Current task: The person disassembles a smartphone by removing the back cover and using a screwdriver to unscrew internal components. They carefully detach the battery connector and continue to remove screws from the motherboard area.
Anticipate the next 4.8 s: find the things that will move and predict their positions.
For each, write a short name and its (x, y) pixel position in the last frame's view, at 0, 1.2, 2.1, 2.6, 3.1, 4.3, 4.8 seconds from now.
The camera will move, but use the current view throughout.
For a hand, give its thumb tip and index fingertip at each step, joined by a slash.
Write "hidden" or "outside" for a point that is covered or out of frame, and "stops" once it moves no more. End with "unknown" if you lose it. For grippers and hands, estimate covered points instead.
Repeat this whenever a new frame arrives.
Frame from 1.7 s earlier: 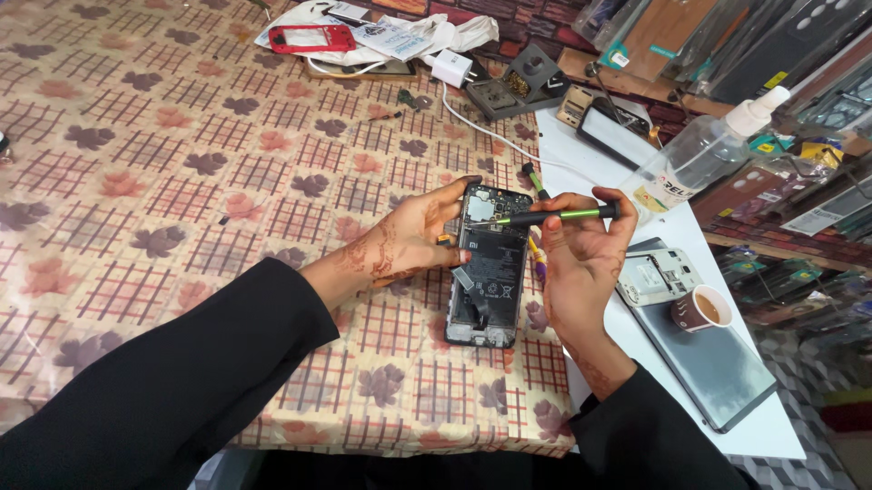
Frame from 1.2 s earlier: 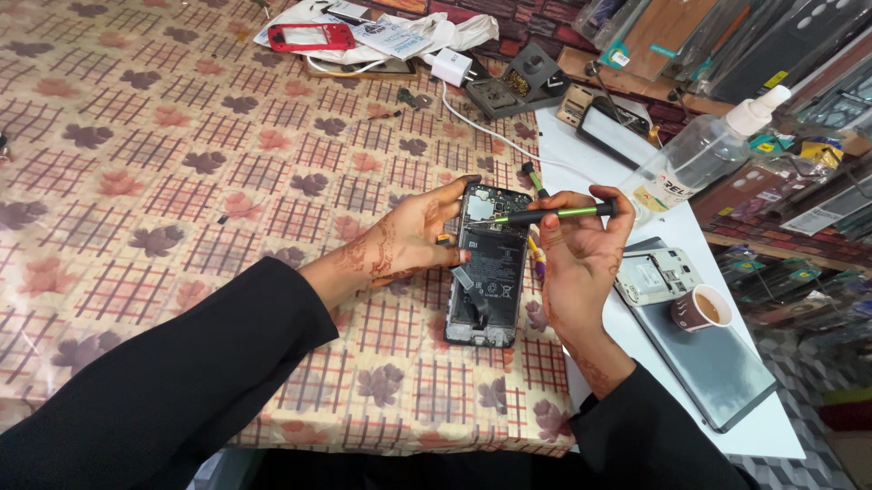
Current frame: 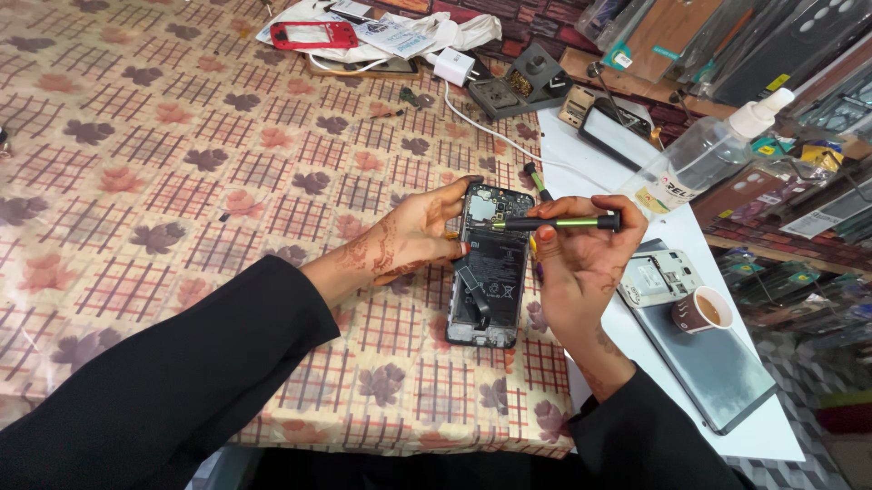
opened black smartphone with exposed battery: (489, 267) (474, 294) stops
green and black precision screwdriver: (556, 223) (474, 194) (485, 205) (486, 204) (478, 205) (465, 206) (492, 197)
left hand: (463, 250)/(484, 181) (456, 260)/(465, 234) (451, 266)/(441, 219) (459, 282)/(433, 252) (445, 258)/(439, 208) (443, 293)/(450, 227) (445, 292)/(442, 255)
right hand: (540, 229)/(593, 204) (465, 219)/(496, 157) (478, 216)/(521, 182) (477, 219)/(522, 180) (470, 218)/(504, 185) (466, 228)/(484, 169) (477, 211)/(527, 156)

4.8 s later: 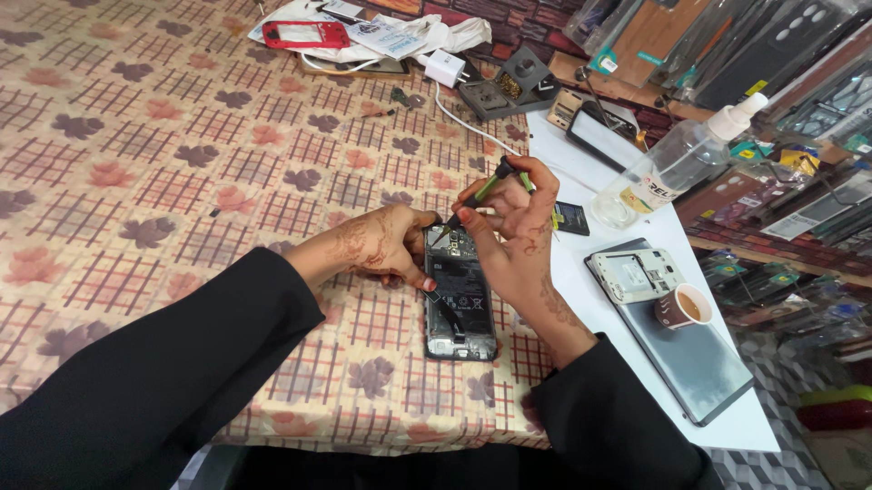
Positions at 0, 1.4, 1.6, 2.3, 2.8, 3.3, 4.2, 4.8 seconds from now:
green and black precision screwdriver: (477, 196) (483, 200) (478, 194) (462, 203) (460, 209) (454, 216) (455, 199) (527, 181)
left hand: (432, 291)/(429, 254) (429, 290)/(438, 220) (429, 292)/(442, 225) (393, 208)/(395, 178) (373, 224)/(375, 208) (396, 242)/(398, 230) (390, 240)/(392, 227) (444, 277)/(428, 208)
right hand: (463, 210)/(512, 156) (454, 226)/(521, 164) (450, 226)/(511, 161) (450, 226)/(485, 178) (456, 222)/(489, 189) (439, 235)/(480, 203) (438, 218)/(489, 168) (511, 193)/(573, 149)

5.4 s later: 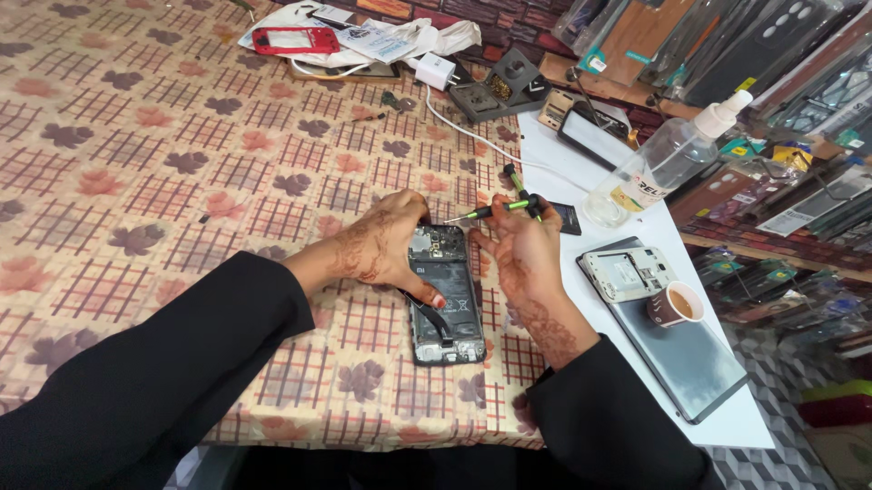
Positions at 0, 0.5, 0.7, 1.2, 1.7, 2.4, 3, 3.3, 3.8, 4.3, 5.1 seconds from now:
green and black precision screwdriver: (496, 210) (558, 193) (579, 182) (578, 182) (574, 184) (570, 184) (556, 190) (541, 196) (533, 194) (504, 197) (496, 196)
left hand: (432, 309)/(421, 222) (451, 304)/(462, 205) (449, 300)/(464, 203) (451, 296)/(465, 208) (451, 298)/(466, 207) (450, 298)/(463, 207) (449, 298)/(461, 206) (448, 298)/(459, 204) (448, 297)/(457, 208) (439, 295)/(445, 224) (455, 285)/(455, 239)
right hand: (502, 211)/(523, 194) (563, 194)/(610, 169) (581, 184)/(642, 157) (574, 186)/(647, 158) (570, 191)/(639, 158) (566, 191)/(631, 164) (548, 198)/(607, 177) (532, 209)/(581, 191) (527, 207)/(572, 179) (504, 204)/(531, 168) (489, 202)/(524, 163)

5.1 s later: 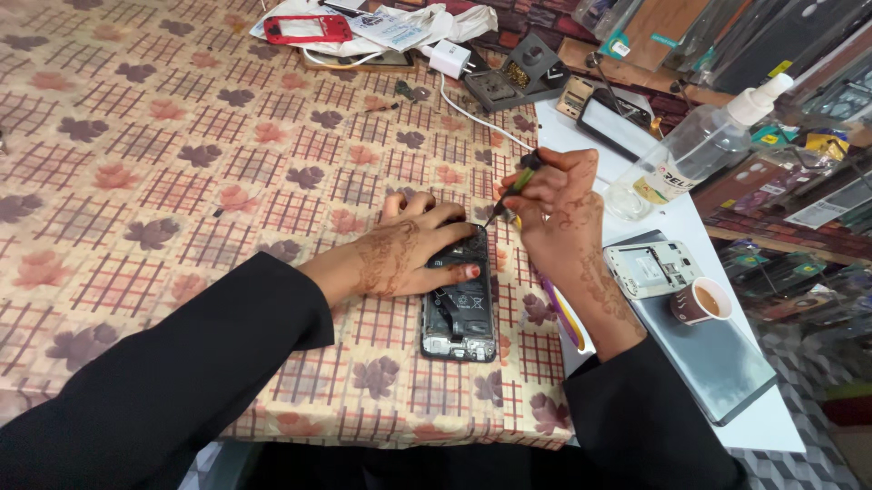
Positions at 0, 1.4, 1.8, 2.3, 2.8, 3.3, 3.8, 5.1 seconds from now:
left hand: (471, 279)/(470, 232) (442, 270)/(447, 221) (445, 270)/(446, 223) (441, 287)/(450, 227) (442, 289)/(449, 227) (436, 274)/(451, 233) (422, 275)/(436, 261) (448, 255)/(462, 244)
right hand: (507, 195)/(543, 155) (510, 205)/(549, 147) (519, 193)/(558, 154) (517, 194)/(560, 162) (519, 195)/(563, 165) (522, 197)/(562, 170) (508, 200)/(559, 172) (515, 199)/(563, 155)

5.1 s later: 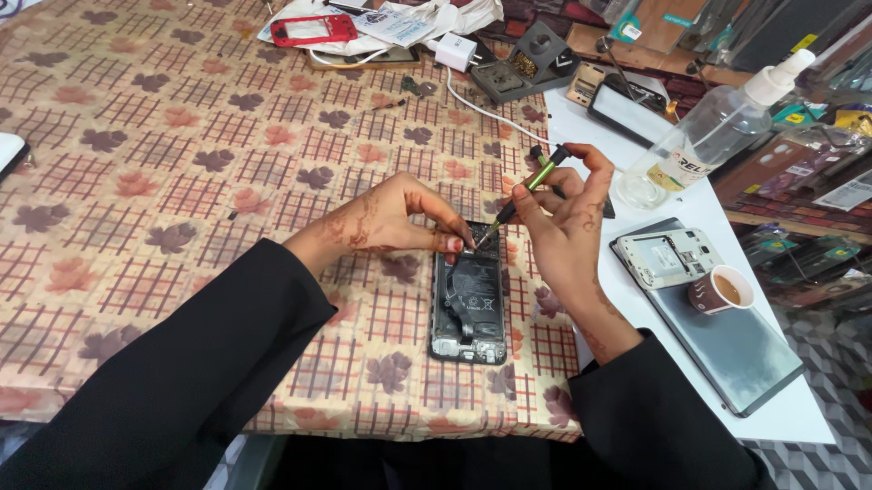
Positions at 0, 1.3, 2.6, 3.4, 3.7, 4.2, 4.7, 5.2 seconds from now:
green and black precision screwdriver: (526, 189) (497, 227) (511, 244) hidden hidden hidden hidden hidden
left hand: (455, 251)/(469, 239) (451, 255)/(456, 236) (448, 253)/(456, 239) (442, 256)/(448, 236) (444, 265)/(449, 242) (442, 264)/(449, 240) (440, 253)/(449, 236) (439, 251)/(449, 236)
right hand: (521, 192)/(568, 146) (487, 235)/(485, 205) (476, 241)/(479, 232) (474, 258)/(458, 253) (474, 257)/(457, 249) (480, 252)/(465, 246) (474, 256)/(458, 248) (483, 257)/(463, 247)

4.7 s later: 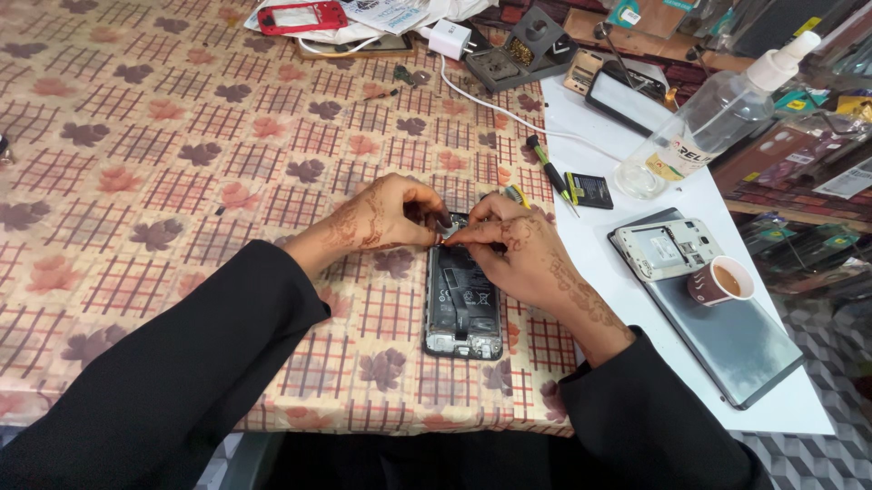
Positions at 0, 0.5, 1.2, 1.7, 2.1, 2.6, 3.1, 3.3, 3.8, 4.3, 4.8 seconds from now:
left hand: (434, 245)/(443, 228) (433, 243)/(443, 227) (434, 240)/(443, 226) (437, 251)/(443, 226) (436, 245)/(441, 223) (436, 240)/(448, 218) (432, 239)/(446, 218) (438, 240)/(449, 220) (441, 238)/(450, 217) (440, 244)/(448, 225) (443, 245)/(430, 198)
right hand: (469, 248)/(452, 239) (477, 248)/(457, 239) (477, 251)/(462, 238) (478, 256)/(452, 247) (472, 255)/(449, 245) (472, 250)/(450, 242) (470, 250)/(449, 244) (467, 249)/(450, 244) (470, 243)/(455, 238) (499, 235)/(499, 194) (505, 255)/(493, 188)

